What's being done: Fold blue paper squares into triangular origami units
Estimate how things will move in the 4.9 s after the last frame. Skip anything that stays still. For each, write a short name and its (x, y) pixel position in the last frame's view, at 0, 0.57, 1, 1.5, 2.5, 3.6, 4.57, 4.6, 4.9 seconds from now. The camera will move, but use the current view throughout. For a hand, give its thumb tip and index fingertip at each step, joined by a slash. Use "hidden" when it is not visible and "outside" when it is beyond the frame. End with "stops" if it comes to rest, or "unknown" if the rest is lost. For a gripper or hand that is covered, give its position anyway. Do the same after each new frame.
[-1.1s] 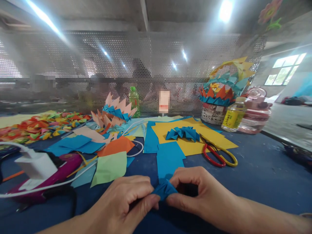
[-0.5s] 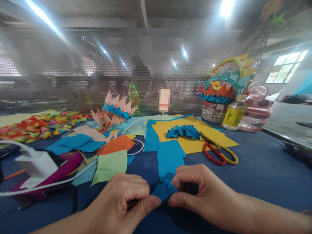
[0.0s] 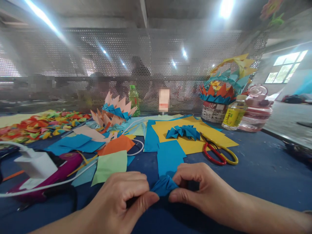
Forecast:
folded blue paper triangle: (164, 186) (163, 198) (165, 198) (162, 203) (164, 205) (162, 202) (166, 202) (167, 200) (166, 198)
left hand: (153, 189)/(139, 211) (154, 195)/(155, 195) (152, 197)/(157, 198) (153, 193)/(158, 195) (153, 195)/(160, 202) (150, 196)/(161, 211) (157, 200)/(162, 207) (157, 203)/(163, 209) (156, 209)/(165, 212)
right hand: (165, 196)/(182, 200) (169, 200)/(163, 184) (172, 200)/(166, 193) (173, 197)/(161, 192) (176, 197)/(168, 201) (175, 197)/(167, 209) (177, 200)/(182, 214) (177, 200)/(182, 214) (176, 197)/(173, 210)

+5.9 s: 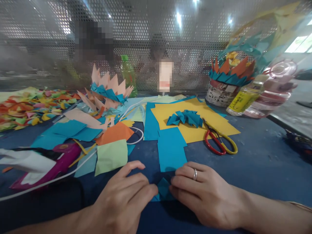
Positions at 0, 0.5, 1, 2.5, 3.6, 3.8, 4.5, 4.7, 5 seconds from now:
folded blue paper triangle: (164, 191) (165, 190) (159, 199) (192, 128) stops
blue paper square: (172, 151) (172, 151) (172, 151) (171, 156) (175, 172) (171, 186) (163, 163) (162, 167) (162, 169)
left hand: (140, 190)/(159, 197) (143, 188)/(157, 196) (136, 182)/(160, 181) (138, 163)/(153, 160) (151, 163)/(150, 147) (155, 175)/(157, 157) (156, 169)/(151, 149) (156, 165)/(153, 157) (156, 162)/(149, 161)
right hand: (176, 194)/(176, 200) (180, 180)/(170, 184) (164, 197)/(167, 188) (173, 150)/(172, 141) (174, 147)/(173, 155) (169, 167)/(162, 162) (175, 171)/(166, 164) (171, 179)/(171, 177) (172, 174)/(168, 170)

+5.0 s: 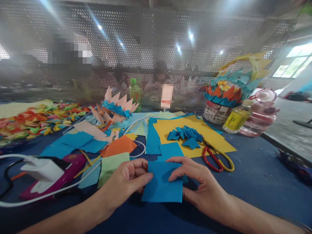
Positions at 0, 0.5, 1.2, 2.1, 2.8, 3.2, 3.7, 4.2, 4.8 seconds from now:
blue paper square: (163, 182) (163, 175) (163, 181) (162, 181) (159, 174) (158, 174) (159, 178) (157, 190) (146, 175)
left hand: (158, 174)/(152, 174) (158, 177)/(149, 179) (163, 184)/(164, 194) (162, 187)/(161, 194) (159, 176)/(157, 182) (157, 174)/(156, 182) (151, 163)/(156, 171) (158, 182)/(151, 190) (153, 172)/(151, 173)
right hand: (173, 187)/(170, 183) (172, 178)/(182, 186) (172, 178)/(180, 178) (170, 177)/(180, 189) (176, 169)/(176, 177) (177, 167)/(175, 175) (176, 170)/(178, 179) (181, 164)/(180, 168) (216, 156)/(214, 151)

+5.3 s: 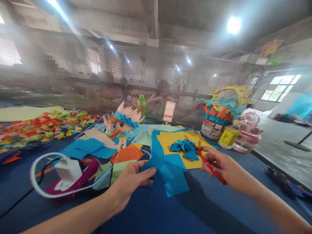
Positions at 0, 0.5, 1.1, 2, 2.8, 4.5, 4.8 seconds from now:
blue paper square: (157, 170) (151, 174) (156, 177) (158, 177) (158, 177) (157, 176) (161, 176)
scissors with red and yellow handles: (209, 165) (185, 175) (178, 180) (178, 179) (178, 180) (224, 169) (230, 176)
left hand: (160, 168)/(159, 170) (156, 164)/(155, 167) (161, 168)/(161, 172) (162, 169)/(161, 174) (161, 168)/(160, 177) (163, 174)/(159, 177) (163, 177)/(158, 178)
right hand: (202, 165)/(196, 152) (173, 185)/(169, 163) (167, 210)/(168, 173) (165, 199)/(173, 184) (166, 196)/(171, 184) (212, 172)/(207, 160) (175, 178)/(164, 166)

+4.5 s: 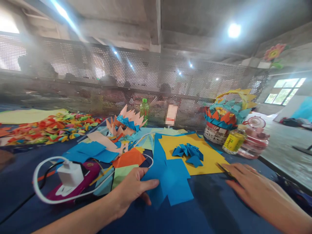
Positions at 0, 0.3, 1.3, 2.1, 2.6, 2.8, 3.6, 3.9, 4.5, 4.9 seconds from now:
blue paper square: (160, 183) (163, 182) (165, 186) (165, 187) (166, 186) (166, 187) (169, 190) (168, 190) (168, 190) (163, 179)
scissors with red and yellow handles: (230, 175) (239, 184) stops
left hand: (166, 181)/(161, 184) (166, 184)/(161, 184) (166, 188)/(165, 188) (166, 187)/(165, 189) (168, 192)/(160, 197) (167, 193)/(159, 199) (166, 203)/(163, 206) (166, 201)/(165, 207) (166, 200)/(163, 207) (164, 185)/(156, 195)
right hand: (218, 178)/(211, 166) (178, 184)/(166, 171) (171, 182)/(172, 178) (171, 181)/(184, 192) (173, 181)/(186, 193) (173, 182)/(184, 194) (168, 196)/(175, 203) (167, 196)/(177, 202) (169, 199)/(175, 205) (172, 182)/(182, 190)

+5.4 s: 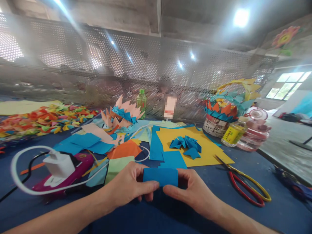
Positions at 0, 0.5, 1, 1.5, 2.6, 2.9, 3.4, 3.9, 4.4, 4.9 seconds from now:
blue paper square: (161, 177) (162, 177) (167, 165) (165, 173) (164, 181) (164, 181) (163, 181) stops
left hand: (161, 186)/(152, 194) (161, 186)/(151, 188) (156, 159)/(149, 169) (152, 176)/(156, 169) (152, 187)/(162, 188) (157, 194)/(158, 206) (156, 198)/(156, 208) (155, 201)/(154, 210) (156, 201)/(157, 209) (157, 200)/(161, 203)
right hand: (161, 191)/(165, 189) (163, 184)/(165, 190) (170, 172)/(171, 177) (167, 179)/(169, 181) (177, 181)/(168, 188) (178, 189)/(167, 190) (169, 187)/(173, 189) (169, 183)/(174, 189) stops

